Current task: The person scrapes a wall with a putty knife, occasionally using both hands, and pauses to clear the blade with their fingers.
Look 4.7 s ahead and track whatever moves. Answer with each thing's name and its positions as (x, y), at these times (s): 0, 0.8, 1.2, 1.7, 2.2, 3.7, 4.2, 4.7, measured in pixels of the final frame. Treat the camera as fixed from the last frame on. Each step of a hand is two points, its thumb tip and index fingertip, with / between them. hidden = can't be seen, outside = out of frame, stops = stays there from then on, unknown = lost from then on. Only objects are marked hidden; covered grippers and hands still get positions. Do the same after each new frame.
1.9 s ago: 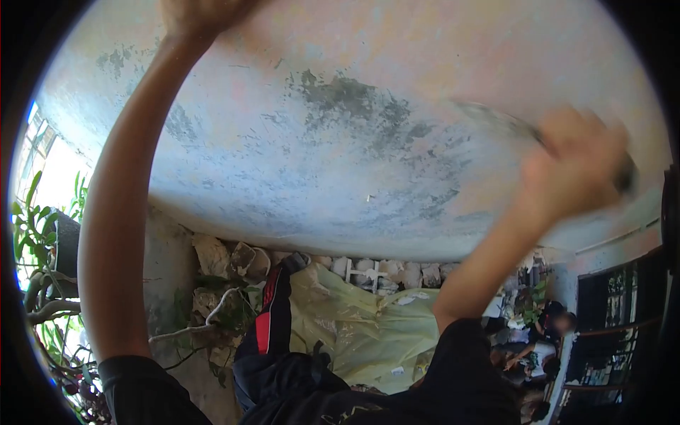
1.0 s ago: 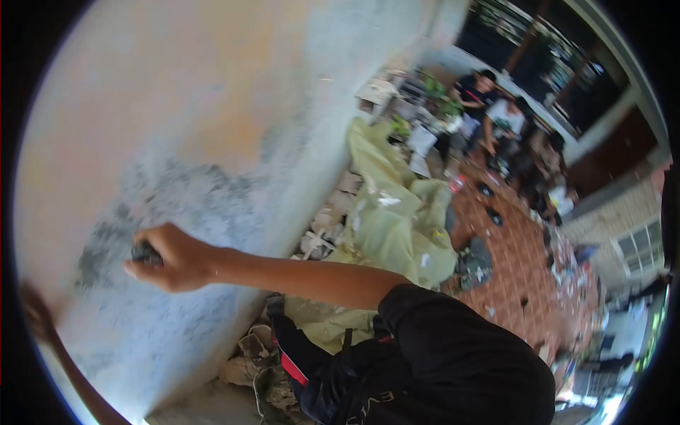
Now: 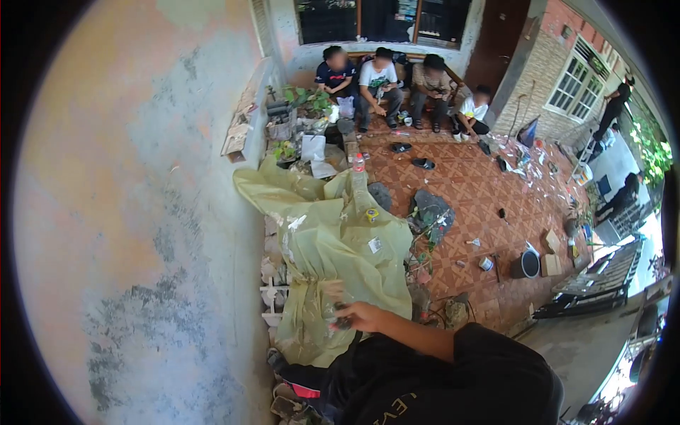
putty knife with black handle: (339, 311) (163, 352) (105, 366) (108, 365) (100, 360) (106, 371) (97, 368) (108, 369)
right hand: (329, 322)/(323, 317) (160, 360)/(165, 361) (100, 368)/(114, 371) (102, 363)/(117, 365) (94, 359)/(108, 358) (94, 364)/(111, 370) (84, 362)/(99, 362) (97, 363)/(115, 368)

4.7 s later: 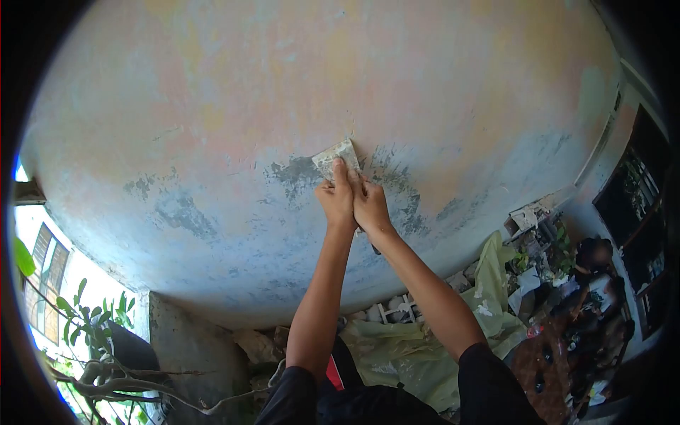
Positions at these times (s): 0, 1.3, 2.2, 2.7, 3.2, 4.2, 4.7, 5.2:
putty knife with black handle: (348, 188) (350, 134) (347, 131) (341, 81) (351, 115) outside outside (443, 371)
left hand: (339, 160)/(353, 176) (338, 99)/(353, 125) (334, 93)/(348, 115) (326, 38)/(340, 59) (335, 75)/(349, 103) (399, 309)/(397, 300) (400, 352)/(403, 348) (387, 350)/(388, 346)
right hand: (351, 172)/(346, 195) (355, 113)/(345, 142) (350, 111)/(340, 138) (344, 54)/(335, 79) (357, 97)/(350, 126) outside outside (439, 369)/(435, 368)

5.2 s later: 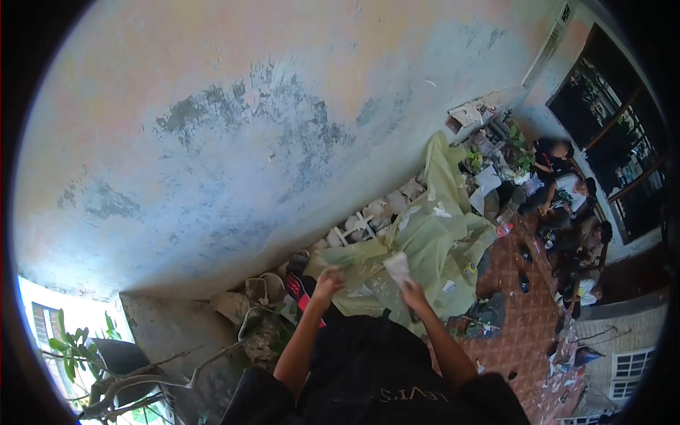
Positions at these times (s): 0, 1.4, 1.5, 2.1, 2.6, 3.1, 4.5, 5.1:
putty knife with black handle: (406, 284) (152, 90) (152, 89) (152, 93) (138, 75) (98, 64) hidden (154, 129)
left hand: (337, 271)/(340, 267) (132, 74)/(155, 80) (130, 74)/(153, 78) (130, 77)/(155, 79) (116, 62)/(142, 66) (76, 54)/(96, 52) unknown
right hand: (400, 282)/(398, 281) (149, 70)/(153, 89) (149, 67)/(152, 87) (148, 71)/(151, 93) (135, 57)/(136, 79) (93, 46)/(99, 64) unknown

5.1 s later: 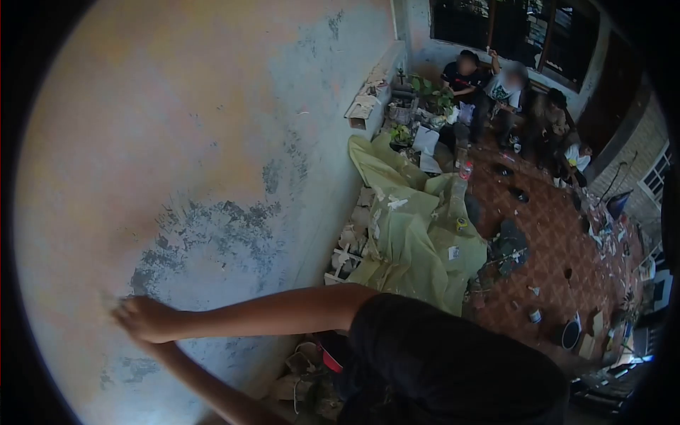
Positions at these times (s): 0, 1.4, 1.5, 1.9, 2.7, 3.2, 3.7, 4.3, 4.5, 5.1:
putty knife with black handle: (127, 313) (348, 297) (315, 287) (199, 297) (62, 287) (42, 289) (36, 290) hidden (45, 293) (40, 293)
left hand: (142, 287)/(149, 285) (339, 291)/(349, 292) (301, 276)/(315, 271) (178, 300)/(195, 278) (46, 283)/(50, 277) unknown
right hand: (120, 314)/(127, 318) (341, 296)/(340, 298) (310, 287)/(310, 288) (188, 293)/(186, 291) (45, 279)/(55, 282) unknown

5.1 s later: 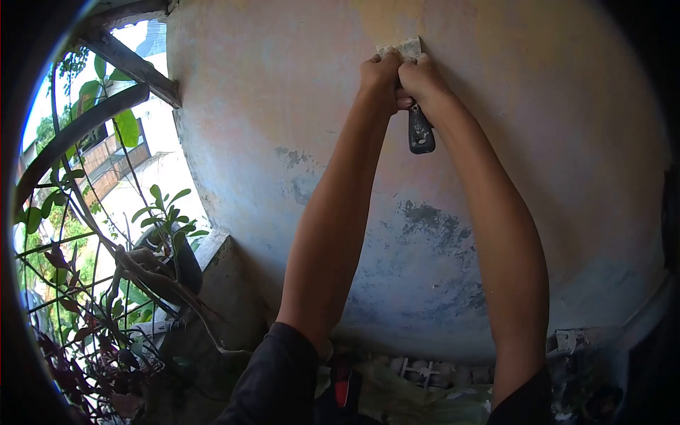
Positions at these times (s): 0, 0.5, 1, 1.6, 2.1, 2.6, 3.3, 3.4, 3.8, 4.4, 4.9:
putty knife with black handle: (409, 84) (406, 67) (407, 66) (392, 36) (430, 81) (431, 54) (413, 54) (411, 83) (406, 81) (391, 38) (399, 77)
left hand: (398, 52)/(402, 65) (393, 38)/(397, 50) (395, 37)/(396, 47) (378, 7)/(378, 17) (408, 36)/(417, 55) (410, 25)/(412, 33) (391, 18)/(396, 34) (387, 38)/(395, 58) (388, 43)/(395, 60) (376, 12)/(369, 20) (379, 40)/(382, 60)
right hand: (404, 59)/(402, 64) (397, 55)/(390, 53) (398, 52)/(394, 50) (381, 21)/(378, 18) (429, 53)/(427, 57) (418, 37)/(413, 36) (404, 32)/(403, 35) (405, 54)/(404, 55) (397, 62)/(393, 64) (379, 24)/(375, 21) (389, 57)/(387, 59)

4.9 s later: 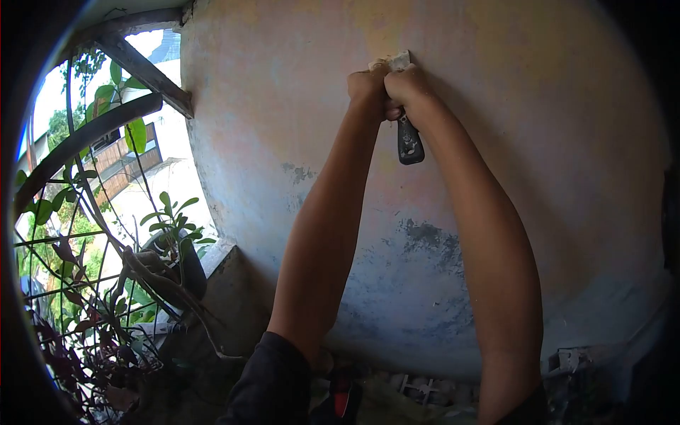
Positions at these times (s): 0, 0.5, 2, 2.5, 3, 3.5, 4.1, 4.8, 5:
putty knife with black handle: (401, 98) (402, 96) (373, 36) (378, 34) (400, 83) (394, 27) (399, 28) (410, 27) (408, 21)
left hand: (382, 61)/(385, 80) (382, 61)/(381, 77) (365, 20)/(354, 20) (364, 25)/(353, 20) (389, 55)/(374, 56) (378, 9)/(370, 8) (388, 27)/(381, 19) (395, 33)/(391, 21) (394, 12)/(381, 9)
right hand: (390, 77)/(389, 80) (392, 79)/(387, 79) (359, 23)/(354, 24) (361, 20)/(357, 21) (393, 61)/(388, 60) (374, 9)/(368, 10) (375, 12)/(369, 14) (390, 4)/(384, 6) outside/(382, 0)

